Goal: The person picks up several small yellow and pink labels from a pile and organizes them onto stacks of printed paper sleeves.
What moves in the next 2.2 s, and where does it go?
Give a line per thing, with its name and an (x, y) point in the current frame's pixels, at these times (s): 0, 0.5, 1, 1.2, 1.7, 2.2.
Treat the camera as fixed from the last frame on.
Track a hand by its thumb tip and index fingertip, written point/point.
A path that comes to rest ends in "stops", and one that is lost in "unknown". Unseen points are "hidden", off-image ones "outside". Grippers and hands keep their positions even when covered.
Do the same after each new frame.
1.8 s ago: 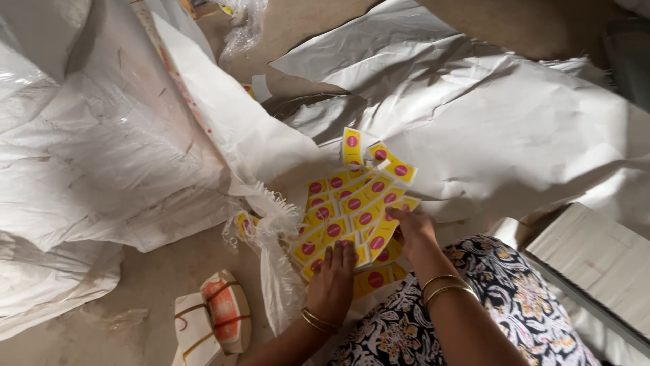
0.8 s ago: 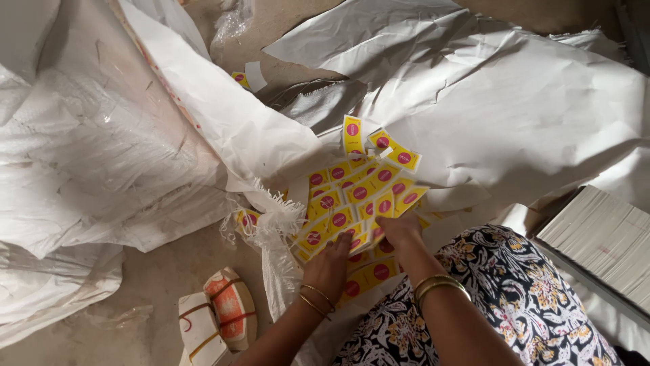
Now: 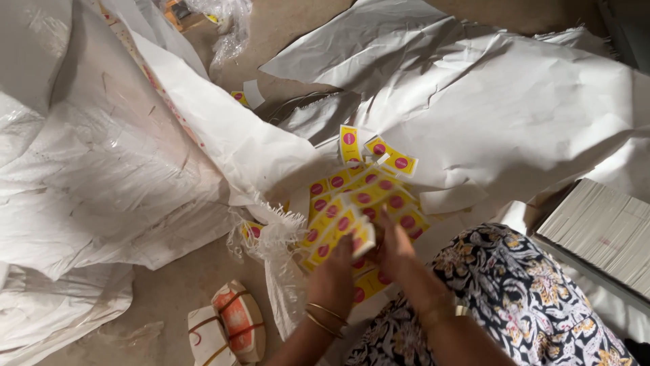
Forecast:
bunch of yellow and pink labels: (343, 234) (348, 251) (463, 275) (486, 304) (488, 329) (504, 348)
left hand: (345, 258)/(348, 237) (348, 284)/(352, 255) unknown
right hand: (385, 207)/(371, 217) (378, 198)/(374, 213) (484, 268)/(447, 268) (522, 326)/(487, 309) (514, 353)/(527, 332) (526, 364)/(532, 344)

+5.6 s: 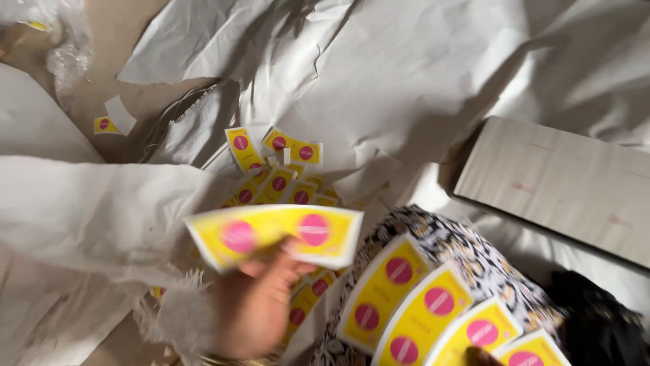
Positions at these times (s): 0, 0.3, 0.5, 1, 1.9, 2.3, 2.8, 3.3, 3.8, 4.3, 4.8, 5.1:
single yellow and pink label: (276, 234) (369, 345) (397, 350) (368, 335) hidden hidden hidden hidden hidden hidden hidden hidden
left hand: (287, 244)/(287, 221) (353, 358)/(326, 325) outside/(353, 363) outside/(342, 347) outside/(411, 362) outside/(357, 356) outside outside outside outside outside outside

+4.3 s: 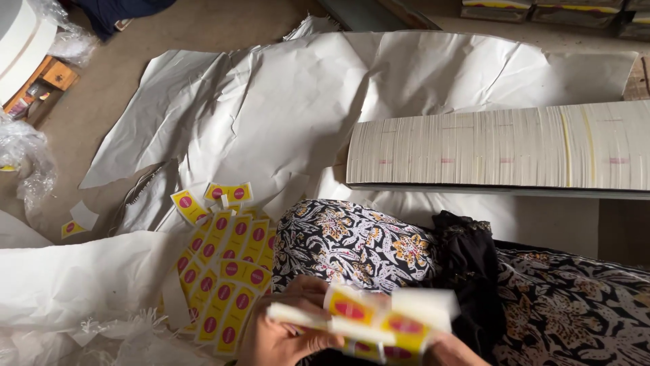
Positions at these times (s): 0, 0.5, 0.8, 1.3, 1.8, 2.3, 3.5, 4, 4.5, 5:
bunch of yellow and pink labels: (361, 323) (325, 298) (318, 297) (325, 296) (345, 294) (362, 336) (345, 313) (341, 310) (354, 312) (369, 313)
left hand: (340, 334)/(336, 313) (311, 306)/(312, 293) (308, 299)/(309, 284) (311, 297)/(311, 277) (319, 297)/(318, 279) (335, 323)/(331, 306) (324, 315)/(318, 297) (319, 309)/(321, 292) (334, 329)/(331, 311) (337, 335)/(337, 320)
right hand: (403, 340)/(377, 304) (478, 285)/(468, 267) (434, 308)/(418, 305) (403, 278)/(374, 270) (379, 301)/(379, 291) (406, 364)/(411, 338) (405, 286)/(400, 274) (384, 305)/(382, 291) (399, 310)/(401, 299) (384, 314)/(384, 292)

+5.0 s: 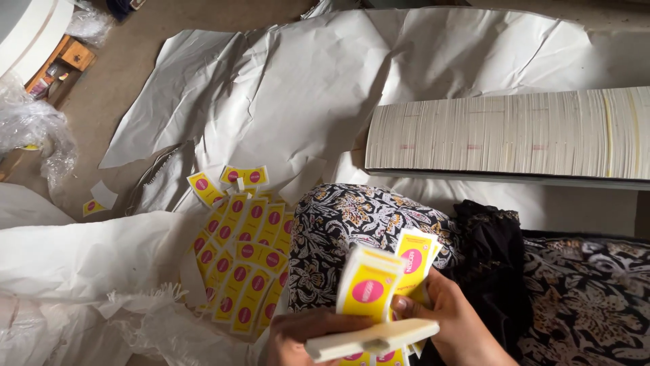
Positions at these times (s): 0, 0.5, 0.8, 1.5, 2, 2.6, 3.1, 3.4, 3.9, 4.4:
bunch of yellow and pink labels: (381, 300) (332, 296) (368, 298) (375, 293) (399, 291) (380, 297) (453, 270) (401, 285) (388, 261) (337, 273)
left hand: (350, 321)/(349, 306) (307, 324)/(306, 293) (365, 322)/(368, 303) (356, 286)/(355, 271) (376, 314)/(366, 291) (351, 294)/(346, 284) (260, 269)/(265, 249) (395, 290)/(382, 278) (375, 300)/(380, 253) (317, 280)/(326, 260)
right hand: (396, 300)/(395, 279) (416, 278)/(418, 262) (415, 285)/(400, 265) (416, 274)/(393, 254) (404, 281)/(408, 258) (404, 284)/(401, 263) (467, 249)/(467, 221) (448, 272)/(406, 262) (445, 274)/(418, 241) (367, 280)/(349, 238)

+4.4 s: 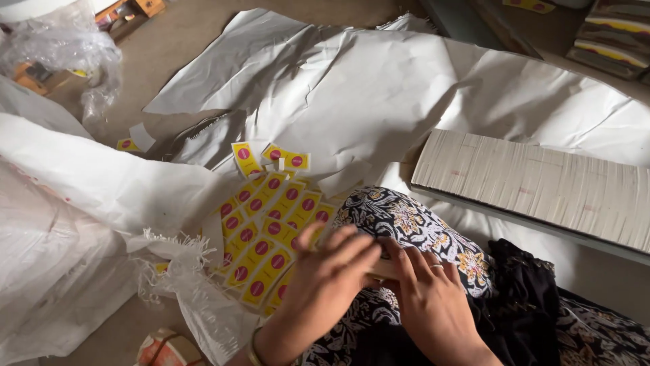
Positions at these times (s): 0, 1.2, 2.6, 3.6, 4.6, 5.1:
bunch of yellow and pink labels: (378, 266) (386, 270) (366, 271) (395, 274) (374, 271) (366, 267)
left hand: (363, 266)/(378, 251) (363, 233)/(360, 222) (300, 224)/(342, 205) (378, 234)/(371, 214) (360, 291)/(351, 240) (290, 257)/(318, 222)
right hand: (399, 283)/(393, 239) (445, 248)/(395, 231) (388, 281)/(376, 245) (426, 266)/(421, 220) (397, 286)/(400, 254) (384, 280)/(374, 247)

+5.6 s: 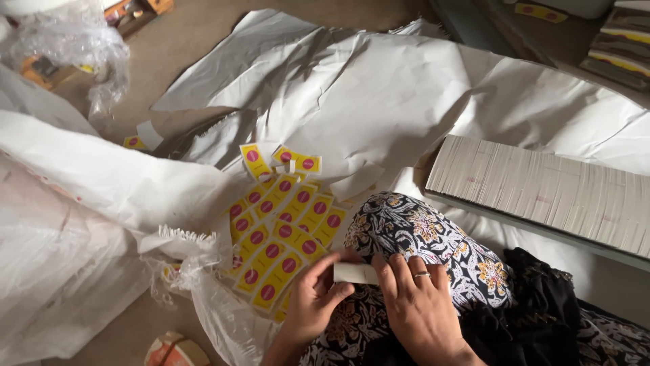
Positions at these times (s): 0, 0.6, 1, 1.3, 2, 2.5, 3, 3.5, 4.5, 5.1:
bunch of yellow and pink labels: (371, 273) (552, 209) outside outside outside outside outside outside outside outside
left hand: (350, 289)/(346, 245) (458, 205)/(468, 152) outside outside outside outside outside outside outside outside
right hand: (392, 289)/(380, 248) (548, 215)/(545, 195) outside outside outside outside outside outside outside outside

